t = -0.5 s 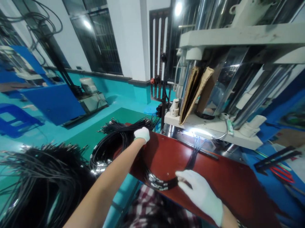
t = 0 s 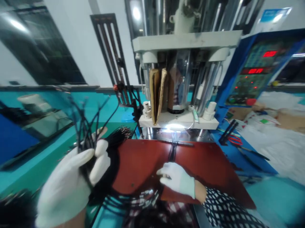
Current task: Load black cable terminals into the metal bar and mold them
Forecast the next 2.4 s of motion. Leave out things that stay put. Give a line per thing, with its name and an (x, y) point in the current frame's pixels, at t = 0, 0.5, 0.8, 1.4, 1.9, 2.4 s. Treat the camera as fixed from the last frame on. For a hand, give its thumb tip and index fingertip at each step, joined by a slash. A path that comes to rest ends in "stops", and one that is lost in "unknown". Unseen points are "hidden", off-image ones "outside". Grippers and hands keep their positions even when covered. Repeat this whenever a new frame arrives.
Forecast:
small bundle of black cables: (91, 181) (250, 209) (244, 199) (209, 205) (208, 204) (195, 192)
slotted metal bar: (177, 143) (177, 143) (177, 143) (177, 143) (174, 146) (151, 153)
left hand: (98, 149)/(103, 156) (251, 222)/(235, 180) (245, 226)/(240, 192) (179, 144)/(186, 145) (166, 146)/(166, 147) (148, 153)/(150, 162)
right hand: (162, 179)/(158, 175) (265, 165)/(224, 149) (249, 151)/(236, 146) (173, 165)/(173, 169) (169, 172)/(171, 177) (163, 167)/(166, 173)

